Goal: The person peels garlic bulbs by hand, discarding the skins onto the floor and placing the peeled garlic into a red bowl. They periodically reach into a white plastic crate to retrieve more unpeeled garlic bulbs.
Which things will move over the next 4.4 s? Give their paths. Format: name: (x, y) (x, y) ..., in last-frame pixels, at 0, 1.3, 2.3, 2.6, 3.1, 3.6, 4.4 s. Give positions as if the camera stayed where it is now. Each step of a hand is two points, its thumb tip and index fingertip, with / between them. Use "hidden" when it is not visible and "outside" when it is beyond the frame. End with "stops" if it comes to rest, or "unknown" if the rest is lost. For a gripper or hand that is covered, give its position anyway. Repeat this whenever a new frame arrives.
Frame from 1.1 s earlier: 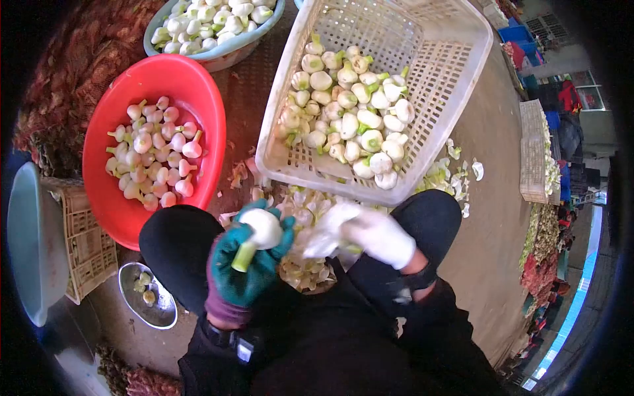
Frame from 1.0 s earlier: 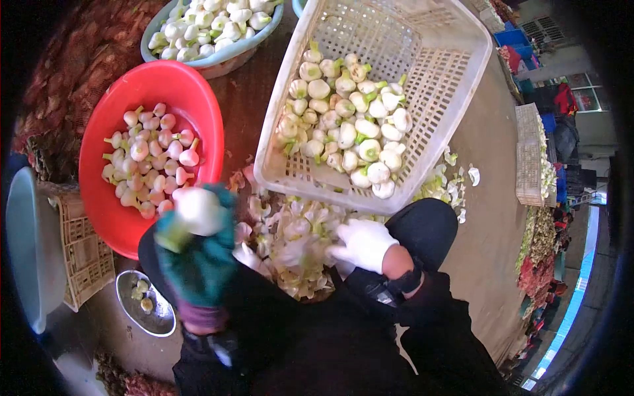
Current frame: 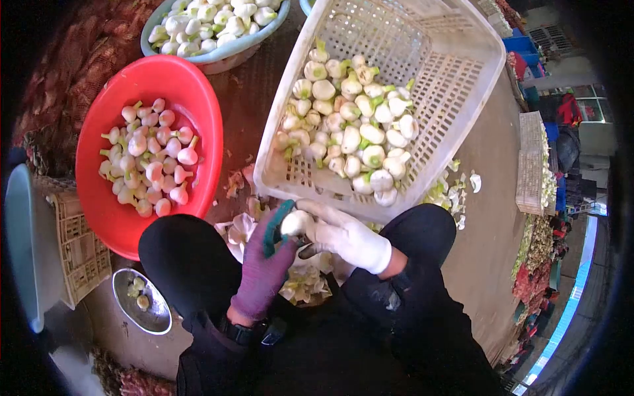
white garlic bulb: (296, 226) (290, 282) (295, 281) (282, 278) (285, 254) (121, 181) hidden
left hand: (295, 244)/(290, 206) (300, 290)/(296, 254) (303, 304)/(294, 248) (276, 281)/(282, 248) (289, 276)/(284, 244) (134, 229)/(158, 195) (276, 232)/(277, 209)
right hand: (310, 230)/(300, 216) (309, 278)/(307, 270) (305, 282)/(308, 269) (335, 262)/(337, 258) (298, 269)/(294, 255) (316, 179)/(324, 169) (306, 229)/(293, 210)

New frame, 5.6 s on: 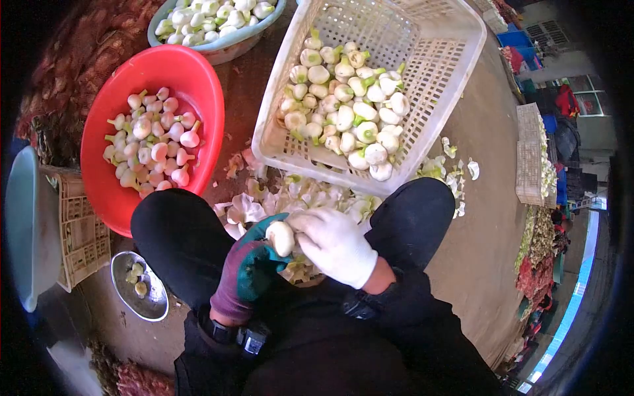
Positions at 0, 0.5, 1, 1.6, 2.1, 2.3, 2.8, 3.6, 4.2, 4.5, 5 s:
white garlic bulb: (280, 238) (280, 251) (280, 253) (275, 246) (269, 219) (271, 211) (141, 134) hidden hidden hidden hidden
white garlic bulb: (295, 121) (295, 121) (295, 121) (295, 121) (295, 121) (295, 121) (295, 121) (278, 147) (278, 213) (276, 223) (273, 236)
left hand: (275, 255)/(282, 223) (294, 266)/(294, 219) (289, 272)/(295, 227) (292, 265)/(281, 217) (255, 221)/(265, 197) (253, 215)/(266, 197) (139, 171)/(162, 143) (245, 181)/(242, 162) (271, 230)/(270, 193) (272, 241)/(266, 205) (271, 250)/(265, 214)
right hand: (301, 238)/(293, 224) (297, 242)/(291, 228) (297, 252)/(292, 243) (292, 246)/(294, 238) (295, 243)/(292, 207) (278, 230)/(280, 210) (322, 188)/(329, 174) (277, 146)/(274, 139) (296, 211)/(299, 206) (296, 222)/(299, 217) (296, 224)/(299, 221)

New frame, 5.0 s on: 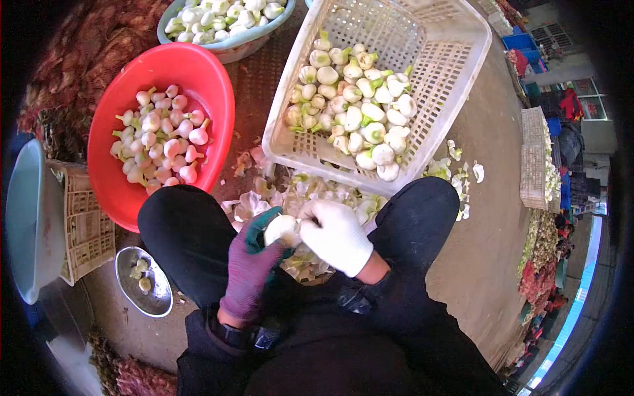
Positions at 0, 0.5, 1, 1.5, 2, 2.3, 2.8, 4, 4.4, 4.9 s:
white garlic bulb: (282, 232) (273, 247) (283, 253) (288, 237) (281, 243) (138, 124) hidden hidden hidden hidden
white garlic bulb: (293, 116) (293, 116) (293, 116) (293, 116) (293, 116) (293, 116) hidden (285, 217) (283, 228) (281, 235)
left hand: (281, 246)/(275, 210) (258, 259)/(272, 217) (291, 271)/(284, 216) (299, 262)/(282, 213) (255, 240)/(276, 215) (138, 180)/(177, 144) (222, 172)/(246, 156) (285, 228)/(283, 194) (281, 239)/(283, 206) (286, 248)/(276, 221)
right hand: (306, 220)/(308, 217) (317, 228)/(319, 222) (301, 240)/(301, 232) (307, 233)/(304, 226) (364, 171)/(351, 161) (322, 155)/(329, 153) (289, 117)/(291, 113) (307, 219)/(307, 210) (302, 231)/(309, 225) (306, 235)/(308, 227)

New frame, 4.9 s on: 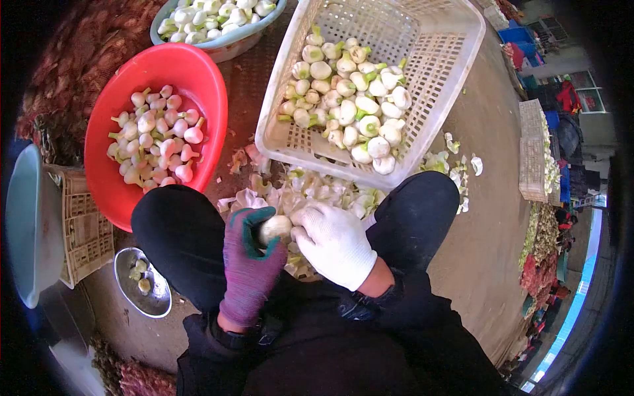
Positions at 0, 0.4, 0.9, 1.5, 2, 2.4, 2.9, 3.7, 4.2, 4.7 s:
white garlic bulb: (275, 230) (274, 232) (274, 236) (271, 235) (278, 250) (287, 237) (211, 179) hidden hidden hidden
left hand: (279, 242)/(269, 215) (273, 241)/(267, 216) (273, 247)/(267, 222) (278, 243)/(278, 211) (290, 274)/(284, 215) (292, 255)/(279, 202) (172, 182)/(212, 154) (231, 164)/(248, 152) (264, 177)/(271, 167) (257, 170)/(265, 162)
right hand: (300, 230)/(301, 221) (295, 233)/(302, 227) (293, 238)/(300, 232) (292, 239)/(294, 230) (298, 245)/(301, 241) (300, 238)/(305, 232) (341, 192)/(337, 180) (300, 119)/(301, 115) (305, 116)/(312, 114) (295, 119)/(302, 114)

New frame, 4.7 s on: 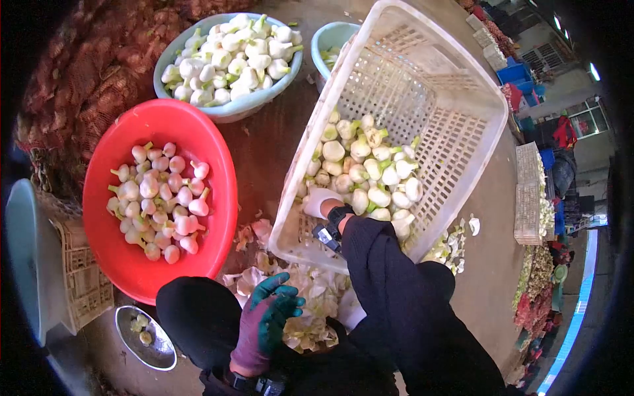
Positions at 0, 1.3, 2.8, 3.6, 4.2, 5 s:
white garlic bulb: hidden (296, 332) (300, 353) (235, 306) hidden hidden
left hand: (278, 293)/(284, 278) (297, 343)/(297, 323) (312, 370)/(303, 328) (215, 326)/(228, 290) (268, 324)/(281, 296) (307, 345)/(301, 327)
right hand: (305, 204)/(311, 195) (312, 333)/(315, 328) (312, 353)/(312, 347) (351, 318)/(348, 305) (379, 223)/(382, 219) (326, 332)/(330, 328)

